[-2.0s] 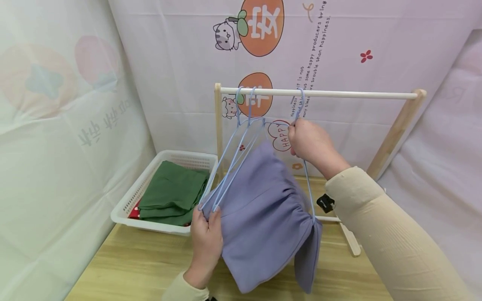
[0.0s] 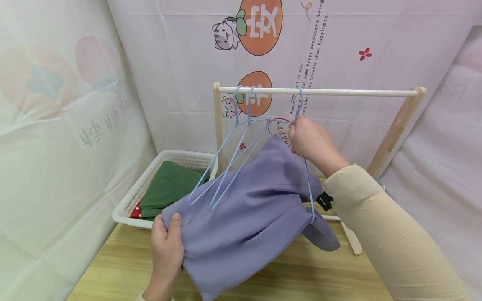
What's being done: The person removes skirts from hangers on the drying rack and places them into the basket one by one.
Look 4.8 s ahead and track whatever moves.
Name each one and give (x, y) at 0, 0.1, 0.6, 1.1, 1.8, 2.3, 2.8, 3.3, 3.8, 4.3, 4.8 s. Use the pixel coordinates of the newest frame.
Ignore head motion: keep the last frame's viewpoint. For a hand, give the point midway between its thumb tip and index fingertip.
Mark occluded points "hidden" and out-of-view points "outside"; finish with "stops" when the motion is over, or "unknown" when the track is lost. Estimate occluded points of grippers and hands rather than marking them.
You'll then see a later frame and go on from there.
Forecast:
purple skirt: (245, 219) (244, 219) (224, 241) (220, 247) (205, 245) (192, 239) (182, 230) (162, 219) (152, 212) (141, 210) (142, 205)
left hand: (181, 212) (179, 212) (170, 208) (169, 202) (161, 189) (152, 180) (141, 167) (132, 152) (128, 135) (133, 124) (133, 123)

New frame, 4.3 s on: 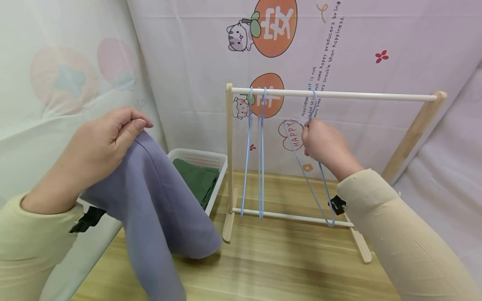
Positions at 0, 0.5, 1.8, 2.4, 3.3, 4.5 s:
purple skirt: (157, 207) (157, 202) (172, 197) (169, 200) (165, 205) (171, 201)
left hand: (151, 123) (151, 122) (161, 136) (161, 137) (157, 133) (146, 114)

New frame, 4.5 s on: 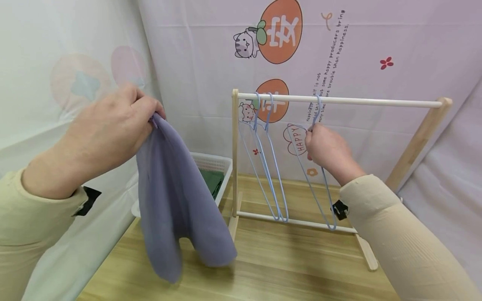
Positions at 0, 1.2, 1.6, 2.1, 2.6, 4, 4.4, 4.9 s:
purple skirt: (178, 199) (169, 183) (162, 190) (145, 206) (144, 181) (148, 163) (151, 157) (161, 147)
left hand: (156, 116) (167, 101) (174, 98) (163, 132) (140, 101) (141, 82) (140, 76) (148, 69)

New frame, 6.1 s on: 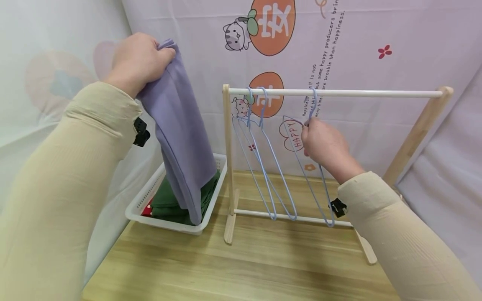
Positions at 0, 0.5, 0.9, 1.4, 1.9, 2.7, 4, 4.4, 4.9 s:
purple skirt: (181, 135) (182, 148) (166, 165) (166, 170) (171, 174) (177, 180) (194, 184) (195, 184) (187, 180)
left hand: (164, 58) (150, 92) (137, 120) (137, 121) (142, 125) (161, 134) (199, 156) (205, 163) (211, 171)

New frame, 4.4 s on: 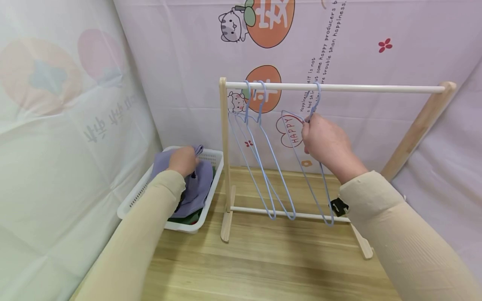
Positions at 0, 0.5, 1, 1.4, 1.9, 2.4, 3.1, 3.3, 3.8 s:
purple skirt: (190, 182) (182, 178) (184, 181) (186, 181) (182, 184) stops
left hand: (200, 161) (206, 169) (203, 175) (202, 181) (166, 180) (161, 195) (154, 192) (155, 193) (159, 181)

